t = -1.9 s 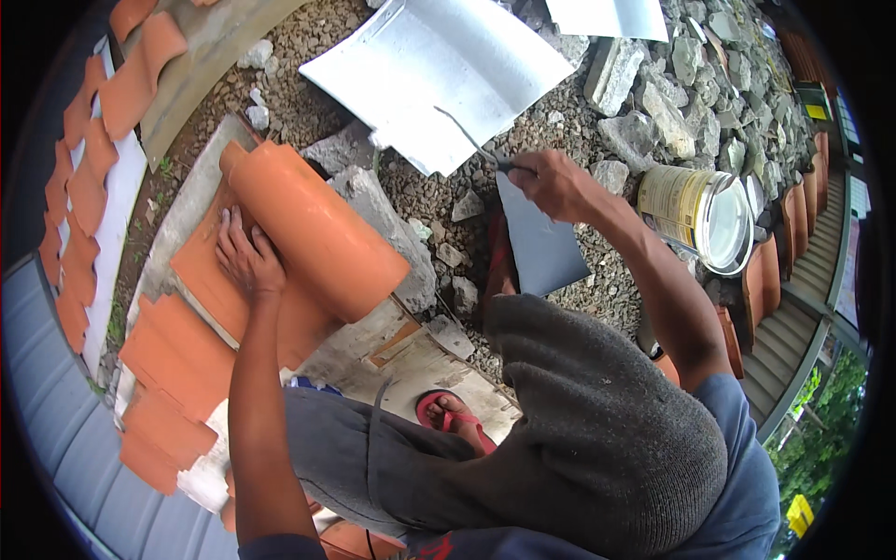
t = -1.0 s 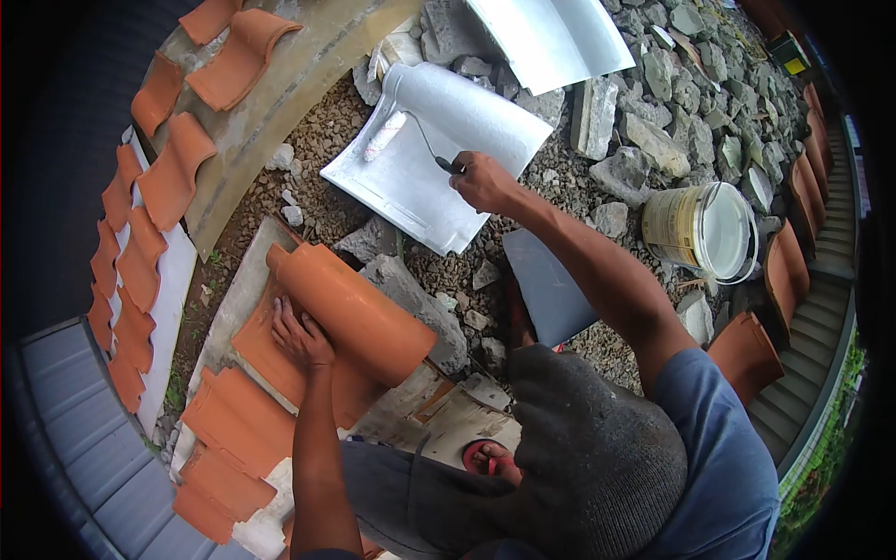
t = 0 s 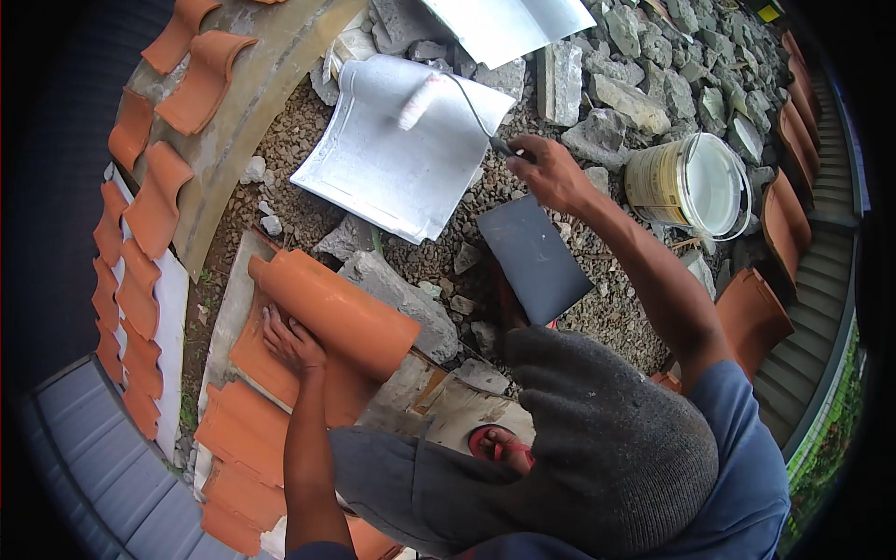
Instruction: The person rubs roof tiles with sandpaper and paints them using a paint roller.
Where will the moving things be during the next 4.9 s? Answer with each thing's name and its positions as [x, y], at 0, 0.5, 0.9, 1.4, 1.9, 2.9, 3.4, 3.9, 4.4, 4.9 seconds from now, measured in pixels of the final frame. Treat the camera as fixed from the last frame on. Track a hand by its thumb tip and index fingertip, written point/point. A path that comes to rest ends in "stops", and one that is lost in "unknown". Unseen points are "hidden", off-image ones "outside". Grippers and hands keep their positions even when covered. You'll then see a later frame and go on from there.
small paint roller with black handle: [459, 95] [449, 71] [519, 105] [541, 133] [477, 85] [534, 125] [504, 91] [446, 88] [438, 109] [371, 186]
left hand: [292, 315]/[272, 301] [288, 317]/[268, 303] [286, 314]/[267, 302] [287, 316]/[267, 304] [288, 319]/[268, 307] [294, 317]/[274, 304] [294, 315]/[274, 301] [296, 318]/[274, 304] [299, 312]/[276, 298] [329, 307]/[290, 289]
right hand: [512, 161]/[513, 152] [493, 108]/[498, 112] [565, 179]/[563, 171] [580, 203]/[577, 196] [526, 141]/[531, 142] [589, 187]/[588, 189] [556, 141]/[562, 152] [502, 124]/[513, 120] [520, 165]/[519, 165] [454, 235]/[460, 236]

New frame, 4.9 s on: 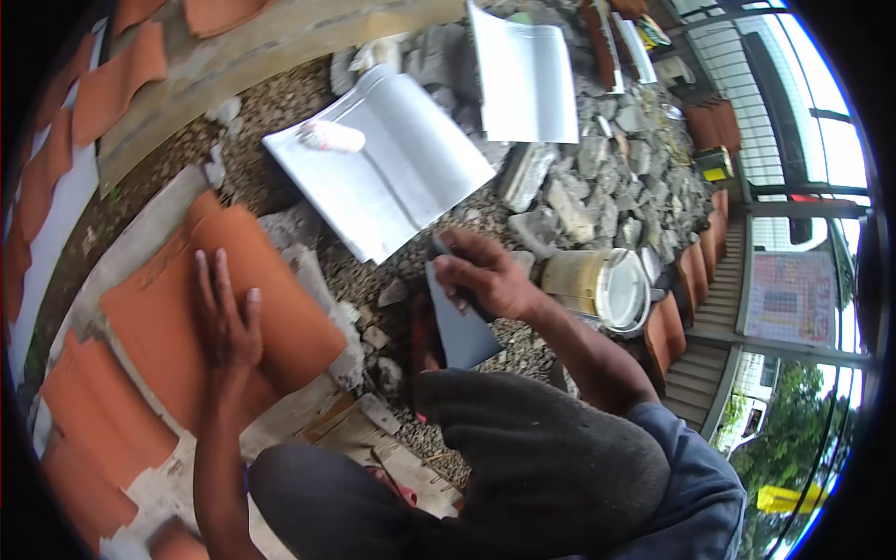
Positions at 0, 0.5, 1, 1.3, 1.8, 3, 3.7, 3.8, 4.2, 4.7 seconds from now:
small paint roller with black handle: [381, 182] [404, 169] [349, 203] [350, 249] [240, 349] [227, 381] [224, 388] [222, 389] [312, 331] [368, 326]
small brown piece of sandpaper: hidden hidden [147, 451] [192, 427] [196, 440] [196, 436] [196, 434] [195, 437] [189, 451] [188, 447]
left hand: [251, 289]/[218, 250] [310, 324]/[303, 291] [169, 442]/[150, 433] [200, 438]/[181, 426] [209, 437]/[190, 430] [211, 437]/[192, 427] [210, 434]/[192, 424] [209, 435]/[191, 425] [201, 448]/[185, 439] [199, 442]/[183, 442]
right hand: [441, 261]/[440, 264] [447, 270]/[443, 266] [444, 263]/[436, 256] [441, 237]/[436, 230] [303, 327]/[300, 317] [296, 362]/[290, 356] [281, 383]/[278, 360] [282, 383]/[276, 362] [394, 320]/[389, 310] [445, 359]/[442, 360]

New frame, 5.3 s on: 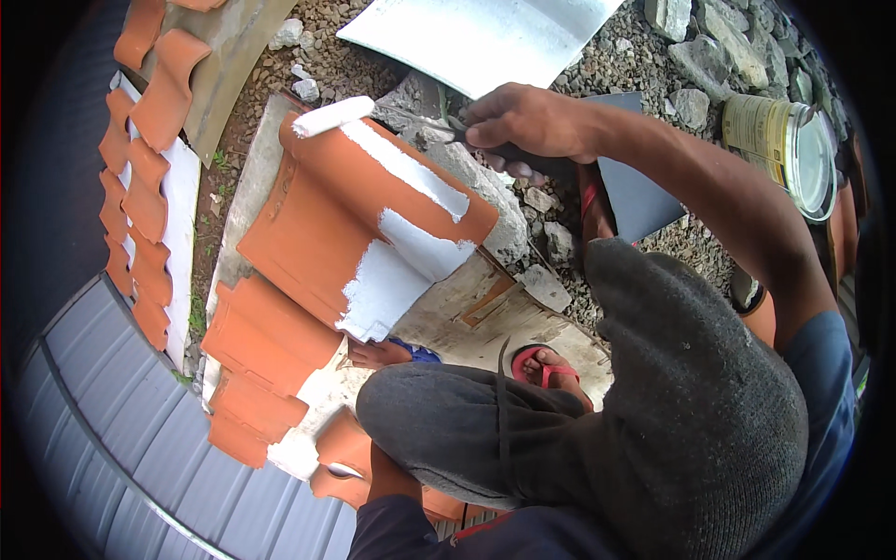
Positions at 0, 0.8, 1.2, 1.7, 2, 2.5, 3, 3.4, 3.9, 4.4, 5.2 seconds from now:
small paint roller with black handle: [413, 119] [422, 113] [514, 186] [459, 146] [490, 169] [500, 170] [537, 197] [552, 151] [495, 159] [494, 161] [409, 248]
right hand: [474, 140]/[485, 157] [483, 132]/[492, 150] [603, 213]/[618, 235] [525, 166]/[531, 187] [565, 191]/[569, 209] [573, 188]/[590, 213] [611, 213]/[624, 236] [655, 165]/[642, 153] [585, 128]/[570, 124] [583, 137]/[561, 130] [484, 211]/[479, 205]

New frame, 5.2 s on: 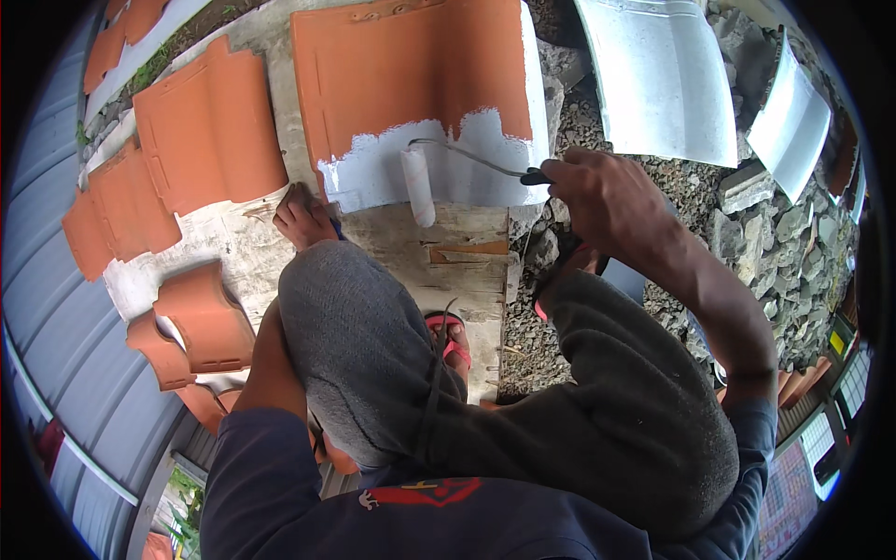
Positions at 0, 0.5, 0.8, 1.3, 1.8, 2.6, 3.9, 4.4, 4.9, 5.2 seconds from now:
small paint roller with black handle: [468, 158] [441, 149] [386, 165] [600, 153] [576, 43] [582, 151] [530, 15] [577, 130] [533, 43] [591, 138]
right hand: [562, 189]/[559, 181] [542, 180]/[539, 174] [492, 187]/[485, 176] [639, 271]/[632, 252] [605, 126]/[599, 135] [634, 244]/[627, 236] [546, 94]/[546, 90] [591, 248]/[597, 235] [563, 112]/[560, 132] [611, 239]/[605, 247]

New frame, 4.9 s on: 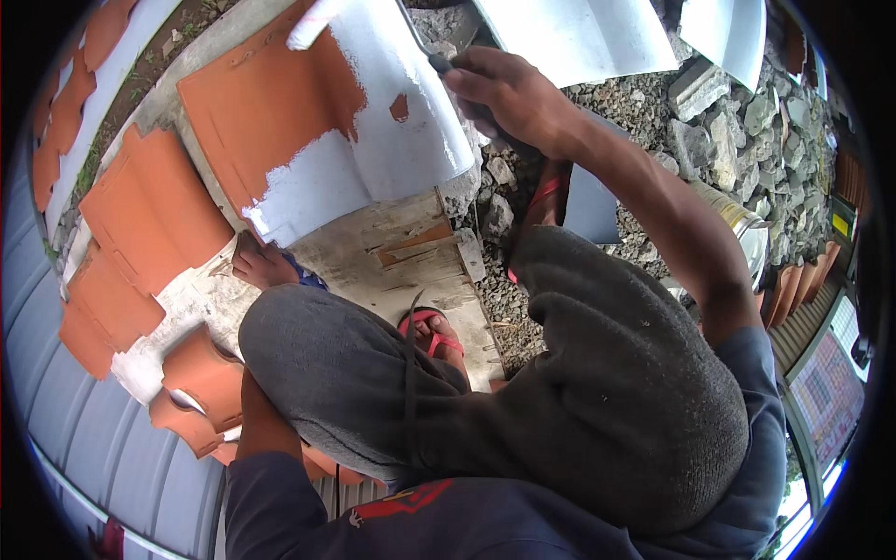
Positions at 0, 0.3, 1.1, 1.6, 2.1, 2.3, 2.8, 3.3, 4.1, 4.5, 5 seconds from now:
small paint roller with black handle: [399, 17] [496, 90] outside outside [243, 13] outside [268, 49] [347, 14] [336, 111] [410, 93] [377, 75]
small brown piece of sandpaper: [245, 245] [247, 241] [252, 236] [256, 240] [255, 236] [255, 237] [256, 236] [257, 239] [254, 236] [259, 233] [269, 221]
left hand: [265, 242]/[244, 233] [266, 239]/[247, 229] [268, 238]/[250, 226] [274, 243]/[252, 231] [275, 240]/[254, 226] [274, 242]/[252, 228] [273, 238]/[252, 225] [275, 242]/[253, 228] [274, 239]/[251, 226] [278, 235]/[254, 223] [289, 227]/[266, 219]
right hand: [453, 75]/[463, 95] [548, 191]/[549, 200] [435, 26]/[431, 45] outside outside outside outside outside [412, 51]/[391, 52] [574, 55]/[529, 35] [411, 171]/[423, 183]

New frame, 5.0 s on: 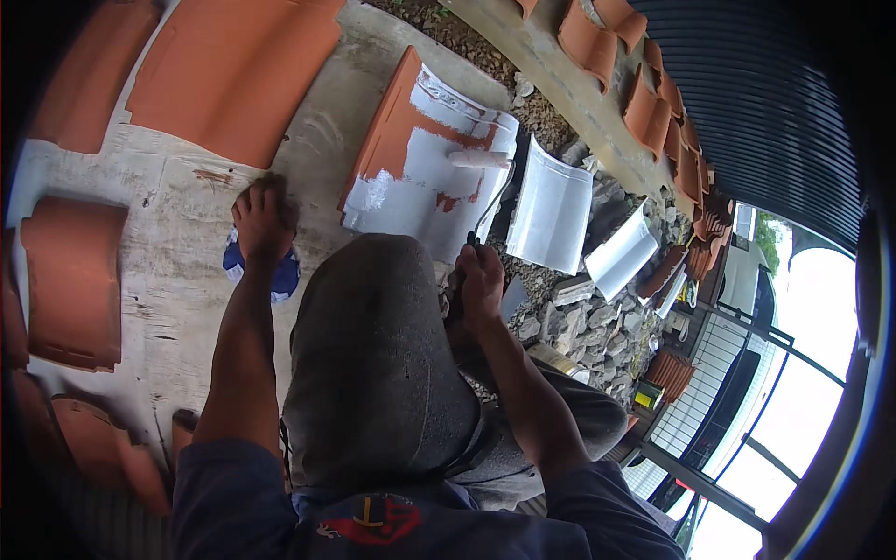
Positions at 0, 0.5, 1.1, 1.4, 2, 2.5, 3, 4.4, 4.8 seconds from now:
small paint roller with black handle: [496, 193] [503, 149] [504, 164] [506, 150] [499, 207] [511, 169] [508, 217] [446, 154] [419, 147]
right hand: [465, 249]/[461, 260] [478, 177]/[476, 188] [475, 207]/[476, 215] [478, 190]/[480, 198] [479, 250]/[475, 259] [495, 207]/[490, 215] [508, 263]/[496, 272] [506, 175]/[507, 177] [479, 180]/[479, 182]

